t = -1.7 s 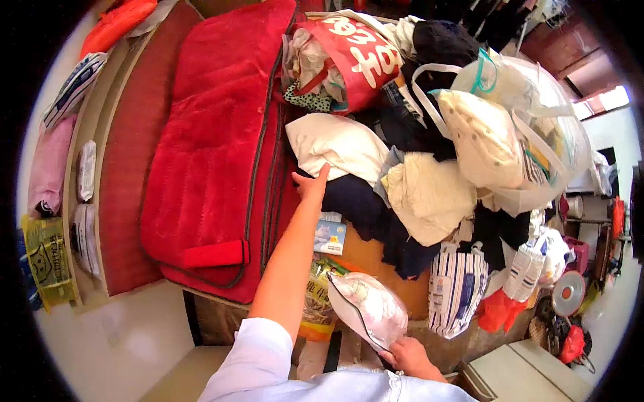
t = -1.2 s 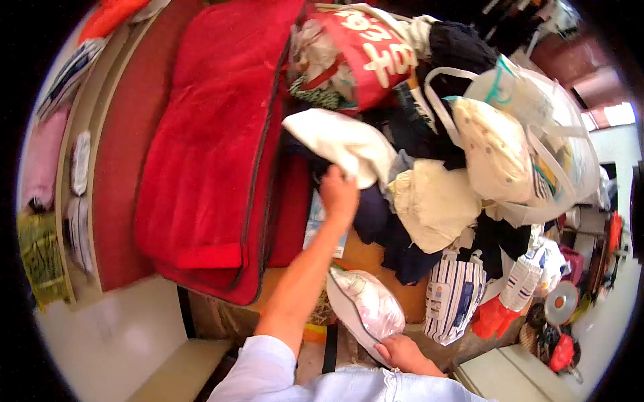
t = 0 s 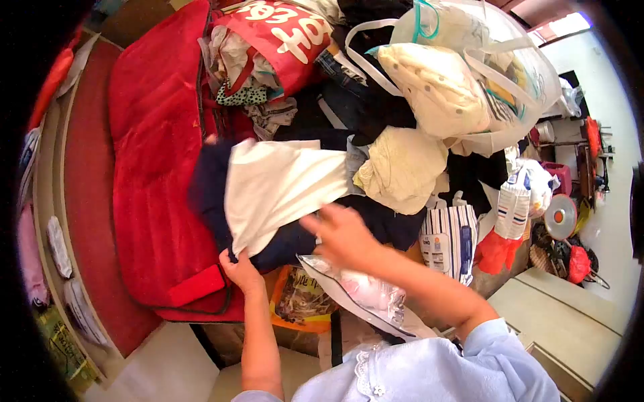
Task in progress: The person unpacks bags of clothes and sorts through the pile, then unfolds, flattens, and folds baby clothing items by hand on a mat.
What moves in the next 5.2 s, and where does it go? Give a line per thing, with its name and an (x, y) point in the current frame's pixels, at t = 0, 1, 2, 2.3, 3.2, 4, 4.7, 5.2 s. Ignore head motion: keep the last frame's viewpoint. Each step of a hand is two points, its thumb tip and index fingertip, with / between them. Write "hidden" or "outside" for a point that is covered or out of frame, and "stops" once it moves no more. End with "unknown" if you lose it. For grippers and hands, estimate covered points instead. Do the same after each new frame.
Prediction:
white zip pouch with pink clothes: (367, 293) (367, 293) (367, 293) (367, 293) (369, 251) (386, 255) (375, 253) (386, 243)
cream and navy garment: (277, 196) (273, 191) (279, 152) (279, 146) (260, 134) stops
pale yellow garment with green trim: (401, 169) (392, 221) (335, 216) (300, 226) (311, 186) stops
striped OMO bag: (448, 241) (448, 241) (448, 241) (448, 241) (450, 266) (443, 244) stops
large white tote bag: (483, 75) (483, 75) (483, 75) (483, 75) (483, 75) (483, 75) (504, 81) (503, 86)
left hand: (241, 247)/(229, 247) (251, 238)/(239, 235) (315, 243)/(306, 228) (252, 250)/(251, 237) (388, 286)/(391, 260) (410, 259)/(411, 241) (362, 253)/(357, 238) (437, 130)/(433, 96)
right hand: (322, 247)/(311, 220) (409, 278)/(411, 252) (349, 261)/(343, 220) (379, 185)/(389, 149) (461, 258)/(465, 255) (483, 192)/(501, 165) (513, 82)/(511, 52) (512, 79)/(512, 56)

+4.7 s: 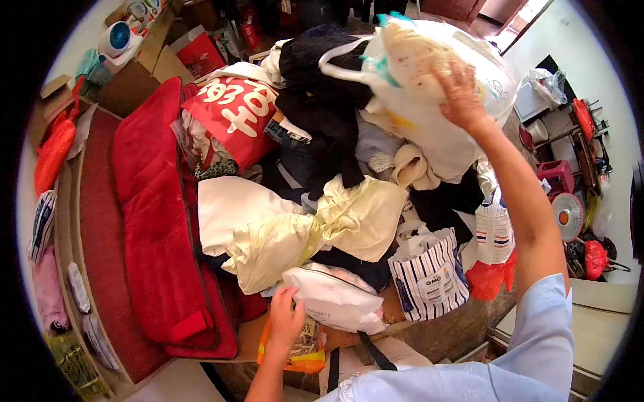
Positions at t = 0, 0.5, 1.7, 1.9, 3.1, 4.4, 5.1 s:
large white tote bag: (443, 100) (451, 103) (444, 111) (443, 113) (445, 128) stops
black fuzzy garment: (324, 136) (324, 136) (294, 118) (301, 93) (301, 118) stops
pale pink garment: hidden hidden hidden hidden (334, 192) (216, 212) (235, 202)
white baby garment with red patch: hidden hidden (342, 127) (342, 127) (342, 127) (342, 127) (307, 169)
left hand: (301, 302)/(296, 290) (370, 178)/(358, 146) (325, 134)/(325, 124) (306, 101)/(297, 105) (340, 179)/(345, 170) (184, 182)/(184, 180) (313, 176)/(307, 167)
right hand: (447, 100)/(432, 67) (454, 95)/(446, 69) unknown

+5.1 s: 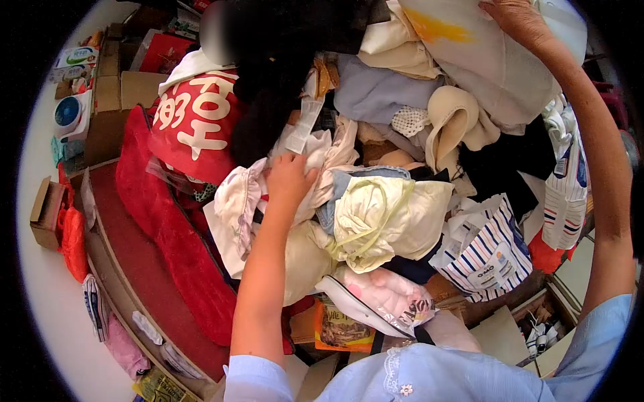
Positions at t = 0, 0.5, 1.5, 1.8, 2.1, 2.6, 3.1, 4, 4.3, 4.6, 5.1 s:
large white tote bag: (488, 60) (493, 46) (514, 7) (539, 45) (533, 182) (536, 249) (546, 334) (567, 318) (564, 278) (545, 265) (514, 251)
white baby garment with red patch: (307, 161) (327, 210) (270, 197) stops
zip bag of cream clothes: hidden hidden outside outside outside (458, 292) (244, 353) (368, 389) stops
zip bag of white clothes: hidden hidden hidden hidden hidden hidden (442, 232) (442, 232) (449, 236) (462, 263) (435, 347)
left hand: (315, 172)/(304, 161) (317, 241)/(320, 229) (272, 297)/(273, 286) (301, 315)/(307, 305) (328, 323)/(336, 286) (391, 335)/(393, 328) (193, 393)/(185, 368) (481, 278)/(495, 250) (487, 258)/(483, 227) (464, 298)/(474, 290) (388, 376)/(395, 378)
right hand: (489, 5)/outside (493, 6)/outside (525, 75)/(519, 61) (508, 218)/(510, 207) (439, 325)/(442, 313) (420, 329)/(422, 315) (482, 379)/(482, 380) (582, 337)/(597, 318) (577, 311)/(588, 291) (569, 289)/(577, 266) (556, 283)/(553, 270)

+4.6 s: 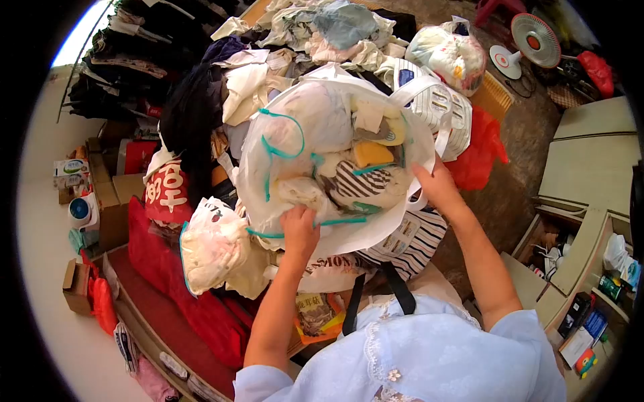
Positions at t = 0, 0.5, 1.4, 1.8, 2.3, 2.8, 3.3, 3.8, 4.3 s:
large white tote bag: (337, 161) (326, 173) (325, 169) (327, 164) (325, 170) (322, 169) (316, 161) (315, 163) (317, 168)
zip bag of white clothes: (305, 201) (284, 254) (256, 243) stops
zip bag of striped clothes: (364, 183) (364, 183) (364, 183) (359, 196) (213, 278) (210, 193) (225, 155) stops
zip bag of pale pink clothes: (307, 121) (307, 121) (307, 121) (307, 121) (307, 121) (307, 121) (305, 120) (321, 194) (312, 212)
left hand: (314, 222)/(313, 212) (280, 297)/(274, 290) (342, 188)/(311, 170) (331, 195)/(325, 193) (159, 296)/(150, 290) (236, 214)/(221, 207) (284, 109)/(266, 115) (306, 224)/(304, 223) (297, 235)/(286, 229)
right hand: (415, 164)/(421, 144) (405, 171)/(408, 166) (409, 176)/(410, 176) (407, 171)/(406, 175) (408, 172)/(409, 175) (409, 173)/(407, 177) (402, 180)/(399, 180) (400, 170)/(397, 179) (408, 154)/(412, 150)

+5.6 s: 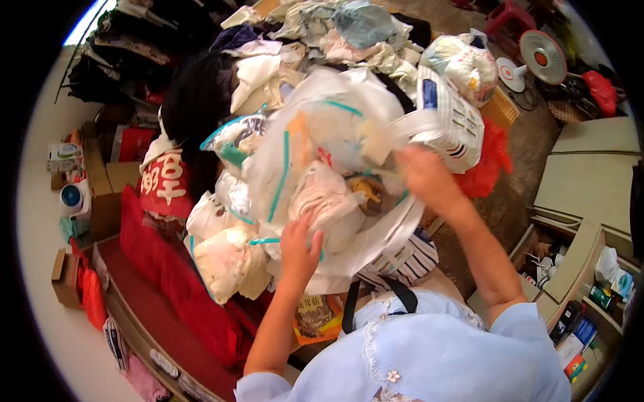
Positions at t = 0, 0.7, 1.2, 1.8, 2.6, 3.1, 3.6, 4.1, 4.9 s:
striped OMO bag: (402, 259) (402, 259) (402, 259) (388, 245) (339, 283) (253, 296) (299, 305) stops
large white tote bag: (332, 181) (277, 188) (161, 233) (188, 219) (176, 216) stops
zip bag of pale pink clothes: (324, 206) (307, 224) (297, 234) (297, 234) (297, 234) (297, 234) (297, 234) (297, 234) hidden
striped OMO bag: (450, 121) (450, 121) (450, 121) (450, 121) (450, 121) (450, 121) (450, 121) (450, 128) (414, 178)
white garment: hidden (427, 170) (427, 170) (427, 170) (427, 170) (427, 170) (427, 170) (430, 149) (432, 117)
left hand: (322, 235)/(309, 216) (257, 275)/(249, 259) (175, 282)/(179, 276) (179, 274)/(182, 270) (330, 317)/(327, 298) (263, 333)/(254, 327) (330, 265)/(291, 262) (419, 138)/(408, 141) (449, 131)/(438, 108)
right hand: (402, 162)/(401, 160) (178, 335)/(174, 322) (159, 359)/(140, 345) (407, 258)/(429, 225) (385, 285)/(367, 277) (453, 300)/(448, 291) (494, 231)/(494, 218) (549, 176)/(545, 175) (537, 190)/(533, 189)

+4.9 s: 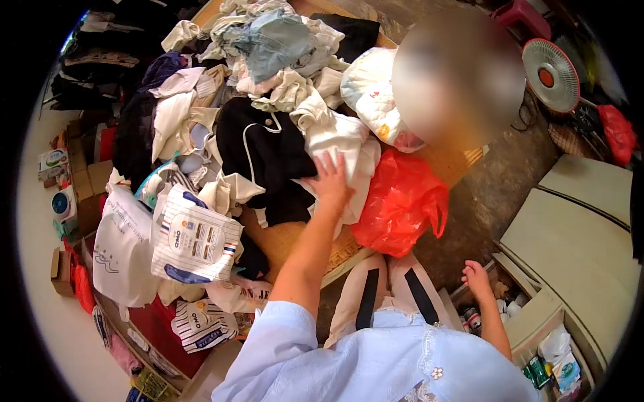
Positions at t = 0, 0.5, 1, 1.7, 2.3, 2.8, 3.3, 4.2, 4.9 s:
white garment: (344, 161) (220, 222) (196, 260) (216, 282) stops
black pants with white drawstring: (260, 149) (260, 149) (260, 149) (260, 149) (209, 185) (185, 259) (208, 229) (241, 218) (241, 218)
black garment: (287, 201) (287, 201) (287, 201) (287, 201) (287, 201) (287, 201) (287, 201) (311, 210) (344, 199)
left hand: (352, 188)/(342, 158) (186, 251)/(180, 239) (173, 297)/(184, 281) (276, 150)/(274, 125) (151, 258)/(148, 257) (131, 325)/(126, 328) (271, 204)/(261, 190) (267, 286)/(277, 272) (424, 251)/(421, 230)
right hand: (467, 267)/(465, 262) (451, 262)/(449, 258) (451, 241)/(448, 236) (456, 272)/(454, 266) (455, 257)/(453, 253) (456, 265)/(454, 263) (460, 267)/(458, 262) (453, 268)/(451, 262) (499, 239)/(495, 236)

